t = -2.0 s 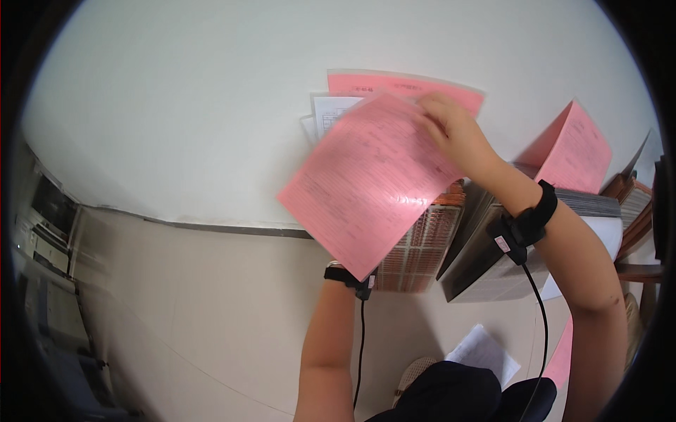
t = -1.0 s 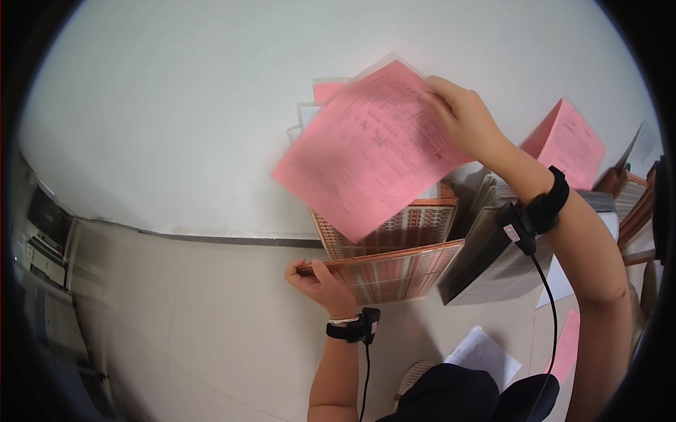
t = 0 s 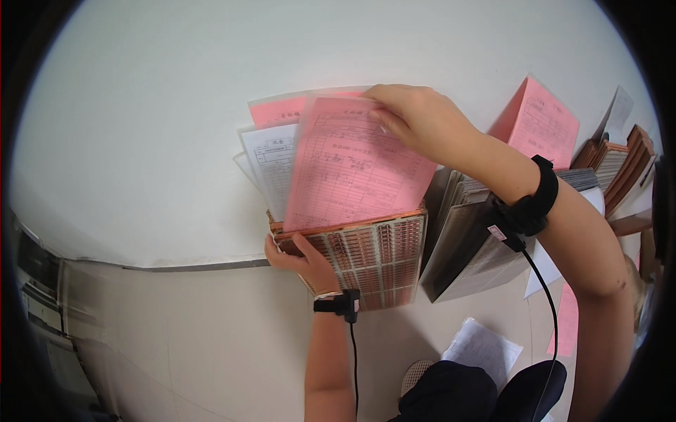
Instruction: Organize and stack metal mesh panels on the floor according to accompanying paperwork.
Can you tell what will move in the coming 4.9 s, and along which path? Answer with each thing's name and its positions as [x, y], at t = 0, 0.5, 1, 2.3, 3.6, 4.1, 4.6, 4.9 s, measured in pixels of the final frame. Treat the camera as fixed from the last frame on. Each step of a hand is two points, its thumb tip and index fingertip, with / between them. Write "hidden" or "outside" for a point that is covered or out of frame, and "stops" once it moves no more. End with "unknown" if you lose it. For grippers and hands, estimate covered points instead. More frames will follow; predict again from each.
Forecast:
pink form in plastic sleeve: [354, 167] [355, 164] [356, 164] [368, 154] [382, 148] stops
left hand: [296, 236]/[269, 238] [369, 289]/[336, 292] [360, 276]/[362, 275] [368, 291]/[362, 291] unknown
right hand: [380, 110]/[374, 103] [386, 116]/[375, 101] [394, 121]/[379, 101] [444, 126]/[432, 91] unknown

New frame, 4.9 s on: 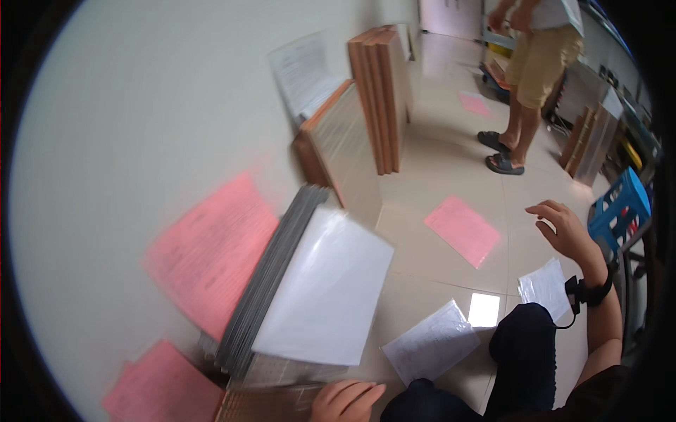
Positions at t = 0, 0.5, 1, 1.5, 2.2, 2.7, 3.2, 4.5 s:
white document in plastic sleeve: [431, 344] [431, 344] [431, 344] [434, 342] [437, 342] [441, 341] [438, 308] [434, 346]
stack of sleeved white documents: [546, 290] [546, 290] [537, 296] [538, 295] [547, 286] [535, 271] [519, 290] [509, 253]
left hand: [366, 399]/[372, 390] [425, 313]/[428, 306] [398, 334]/[396, 332] [412, 324]/[410, 321] [413, 342]/[409, 324] [418, 343]/[407, 334] [414, 315]/[409, 312] [391, 345]/[390, 337]
right hand: [543, 225]/[533, 214] [579, 318]/[578, 314] [541, 318]/[549, 329] [536, 317]/[550, 332] [554, 303]/[554, 303] [550, 289]/[546, 287] [536, 299]/[536, 294] [532, 258]/[528, 254]

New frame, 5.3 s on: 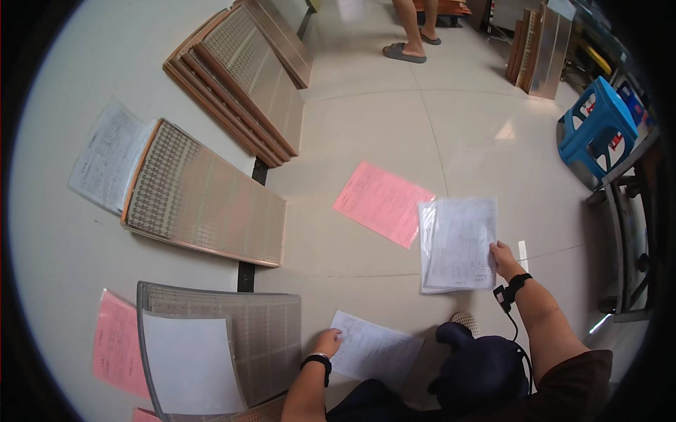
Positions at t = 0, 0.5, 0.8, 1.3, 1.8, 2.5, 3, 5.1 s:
white document in plastic sleeve: [375, 350] [375, 357] [375, 357] [375, 357] [375, 357] [375, 357] [376, 346] [401, 377]
stack of sleeved white documents: [458, 244] [413, 264] [398, 281] [396, 285] [394, 276] [379, 295] [370, 229] [364, 341]
pink form in plastic sleeve: [382, 203] [382, 203] [382, 203] [382, 203] [382, 203] [382, 203] [382, 203] [337, 316]
left hand: [341, 338]/[340, 332] [380, 317]/[381, 314] [367, 334]/[367, 330] [362, 336]/[362, 333] [351, 343]/[344, 332] [361, 347]/[356, 331] [350, 341]/[346, 330] [346, 355]/[343, 349]
right hand: [490, 245]/[487, 243] [423, 331]/[421, 339] [430, 275]/[428, 263] [420, 295]/[420, 272] [433, 279]/[442, 256] [415, 306]/[421, 293] [409, 223]/[400, 204] [401, 347]/[397, 339]

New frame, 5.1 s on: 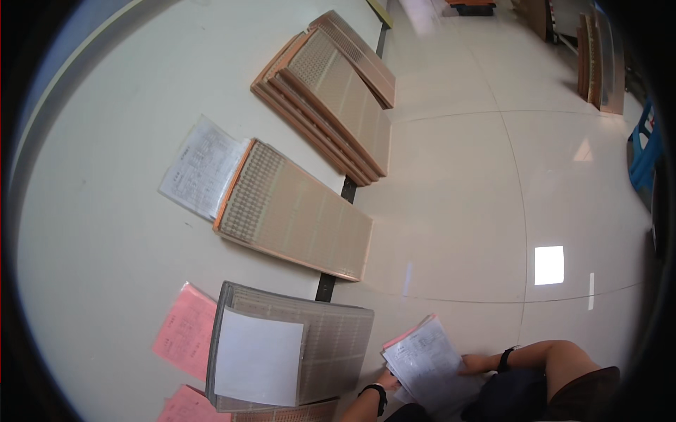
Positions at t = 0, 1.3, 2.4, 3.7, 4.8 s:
white document in plastic sleeve: [449, 401] [498, 281] [457, 182] stops
stack of sleeved white documents: [426, 361] [532, 240] [405, 83] [405, 83] hidden
pink form in plastic sleeve: [407, 333] [547, 194] [421, 77] [421, 77] hidden
large copper mesh panel: [343, 100] [343, 100] [343, 100] [438, 97] [475, 125]
left hand: [406, 371]/[404, 366] [413, 269]/[428, 283] [422, 172]/[428, 174] [373, 129]/[376, 127] [407, 165]/[418, 166]
right hand: [458, 372]/[457, 364] [541, 266]/[546, 264] [403, 54]/[400, 52] [448, 51]/[450, 45] [527, 97]/[532, 102]

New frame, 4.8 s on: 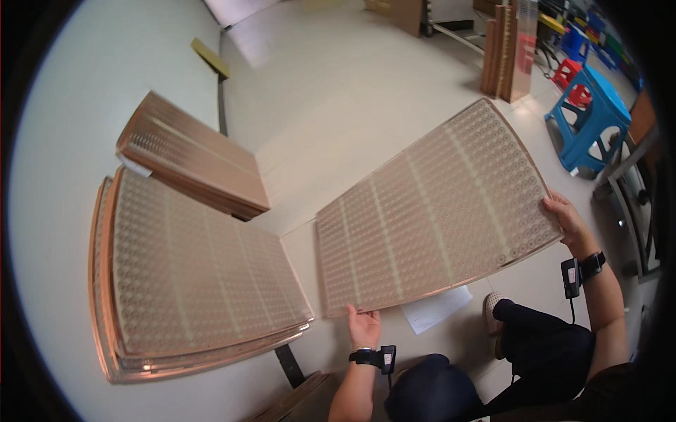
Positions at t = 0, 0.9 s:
right hand: [549, 199]/[536, 188] [556, 227]/[544, 230]

